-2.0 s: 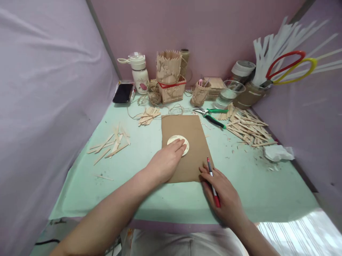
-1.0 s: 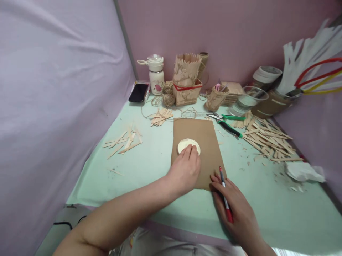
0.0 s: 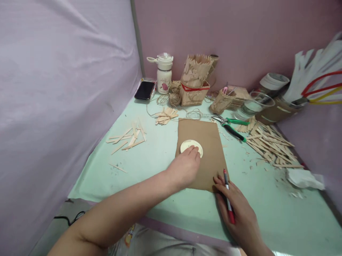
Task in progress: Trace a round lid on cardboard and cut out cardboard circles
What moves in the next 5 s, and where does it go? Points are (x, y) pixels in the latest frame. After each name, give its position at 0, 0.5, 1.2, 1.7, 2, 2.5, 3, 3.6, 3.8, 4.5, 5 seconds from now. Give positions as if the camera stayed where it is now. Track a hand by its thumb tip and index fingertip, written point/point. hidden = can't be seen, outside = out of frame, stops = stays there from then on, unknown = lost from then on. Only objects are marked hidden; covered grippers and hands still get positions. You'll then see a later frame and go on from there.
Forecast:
red and silver marker pen: (229, 197) (230, 196) (199, 130) (177, 134) (176, 136) (174, 132) (194, 125) (218, 142) (220, 152) (211, 176) (198, 182)
left hand: (196, 164)/(199, 154) (192, 158)/(199, 153) (200, 165)/(200, 154) (200, 165)/(198, 157) (200, 166)/(198, 156) (200, 166)/(198, 155) (200, 167)/(198, 154) (196, 165)/(198, 152) (194, 163)/(198, 152) (193, 160)/(200, 157) (194, 158)/(199, 162)
right hand: (218, 196)/(214, 185) (220, 194)/(214, 186) (193, 131)/(192, 137) (174, 136)/(178, 140) (173, 137)/(177, 141) (172, 134)/(177, 137) (188, 125)/(192, 132) (212, 139)/(211, 145) (214, 149)/(212, 151) (208, 170)/(204, 173) (200, 175)/(196, 181)

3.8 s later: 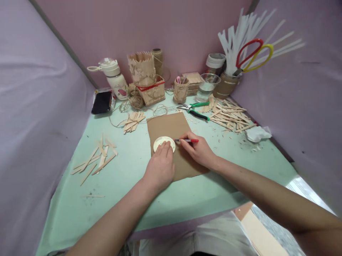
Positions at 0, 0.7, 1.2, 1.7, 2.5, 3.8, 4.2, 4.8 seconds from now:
round cream lid: (164, 146) (165, 147) (166, 147) (166, 147) (169, 150) (170, 149) (170, 150) (164, 150)
red and silver marker pen: (187, 141) (184, 167) (176, 177) (171, 180) (154, 185) (155, 174) (183, 165) (169, 130)
left hand: (169, 160)/(172, 147) (167, 157)/(173, 151) (165, 156)/(174, 157) (165, 156)/(174, 155) (166, 157)/(171, 155) (168, 157)/(172, 155) (169, 158)/(171, 160) (180, 163)/(175, 153)
right hand: (181, 140)/(181, 143) (180, 161)/(178, 166) (174, 169)/(174, 177) (170, 172)/(169, 178) (159, 182)/(153, 170) (160, 173)/(156, 166) (182, 167)/(174, 164) (168, 131)/(164, 133)

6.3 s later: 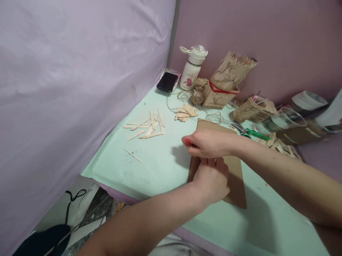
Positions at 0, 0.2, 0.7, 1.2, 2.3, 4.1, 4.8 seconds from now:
round cream lid: hidden (210, 156) (211, 153) (219, 154) (188, 132) stops
red and silver marker pen: (189, 144) (191, 133) (254, 145) (259, 147) (250, 157) stops
left hand: (226, 178)/(220, 163) (225, 178)/(220, 160) (223, 175)/(222, 157) (216, 166)/(218, 145) (187, 141)/(185, 121) (175, 72)/(168, 74) (209, 147)/(200, 139)
right hand: (192, 148)/(196, 151) (193, 138)/(197, 140) (249, 142)/(241, 138) (253, 157)/(248, 150) (247, 165)/(248, 161) (248, 161)/(245, 154) (261, 162)/(250, 153)

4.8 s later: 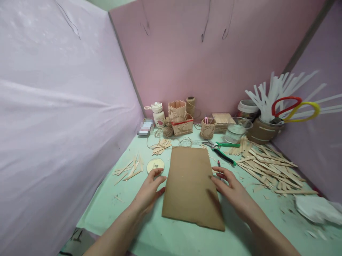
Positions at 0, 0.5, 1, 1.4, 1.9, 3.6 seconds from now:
brown cardboard sheet: (192, 183) (183, 192) (189, 172) (194, 158) (183, 151) (171, 136)
scissors with red and yellow handles: (279, 118) (279, 118) (279, 118) (282, 115) (303, 98) (221, 190)
left hand: (166, 175)/(164, 169) (161, 181)/(167, 175) unknown
right hand: (213, 175)/(212, 169) (215, 171)/(213, 168) (230, 164)/(225, 163) (302, 103)/(303, 98) (334, 68)/(334, 72) (227, 224)/(227, 208)

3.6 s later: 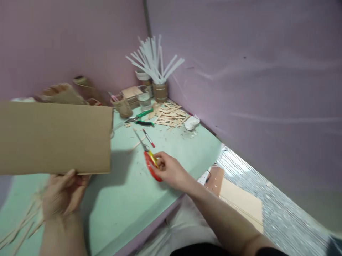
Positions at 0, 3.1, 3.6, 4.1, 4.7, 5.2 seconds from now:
brown cardboard sheet: (53, 138) hidden hidden (30, 150) (43, 150) (42, 151)
scissors with red and yellow handles: (148, 151) (138, 166) stops
pink hot glue gun: hidden (209, 182) (236, 165) (187, 122) (182, 124) (184, 106)
right hand: (152, 170)/(151, 160) (209, 181)/(208, 175) (235, 170)/(227, 165) (188, 126)/(191, 116) (184, 130)/(185, 122) (183, 110)/(186, 107)

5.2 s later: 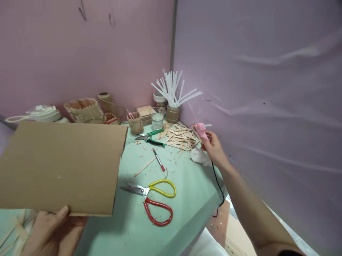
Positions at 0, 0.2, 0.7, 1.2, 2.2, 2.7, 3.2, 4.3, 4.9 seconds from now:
brown cardboard sheet: (59, 167) (59, 167) (60, 168) (61, 168) (81, 158) (74, 154) (50, 159) (56, 165) (72, 167)
scissors with red and yellow handles: (148, 192) (148, 192) (148, 192) (148, 192) (148, 192) (148, 192) (149, 194) (138, 170) (140, 165)
pink hot glue gun: (201, 132) (197, 126) (198, 126) (209, 140) (205, 158) stops
right hand: (201, 136)/(202, 133) (190, 132)/(194, 132) (196, 138)/(200, 133) (209, 148)/(209, 139) (157, 142)/(156, 138) (139, 151)/(141, 145) (163, 203)/(160, 202) (137, 184)/(130, 178) (141, 177)/(130, 177)

